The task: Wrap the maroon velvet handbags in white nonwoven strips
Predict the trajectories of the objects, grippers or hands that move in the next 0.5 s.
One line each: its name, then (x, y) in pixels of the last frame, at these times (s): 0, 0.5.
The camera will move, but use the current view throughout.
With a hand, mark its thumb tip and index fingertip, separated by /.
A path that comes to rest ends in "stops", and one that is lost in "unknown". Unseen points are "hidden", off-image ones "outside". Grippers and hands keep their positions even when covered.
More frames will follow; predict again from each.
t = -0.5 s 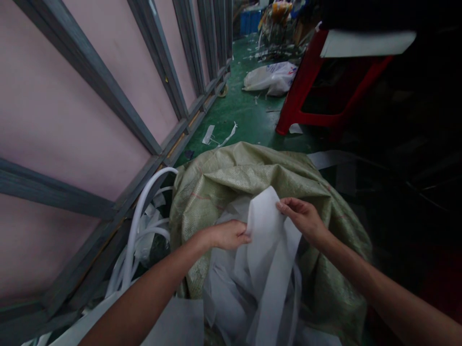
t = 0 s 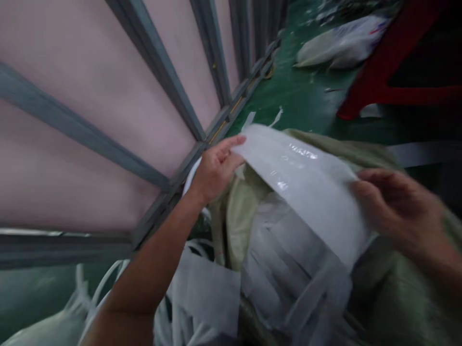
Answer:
white nonwoven strip: (303, 183) (162, 304)
left hand: (238, 153)/(247, 143) (90, 323)/(66, 317)
right hand: (352, 184)/(349, 179) (211, 286)/(216, 289)

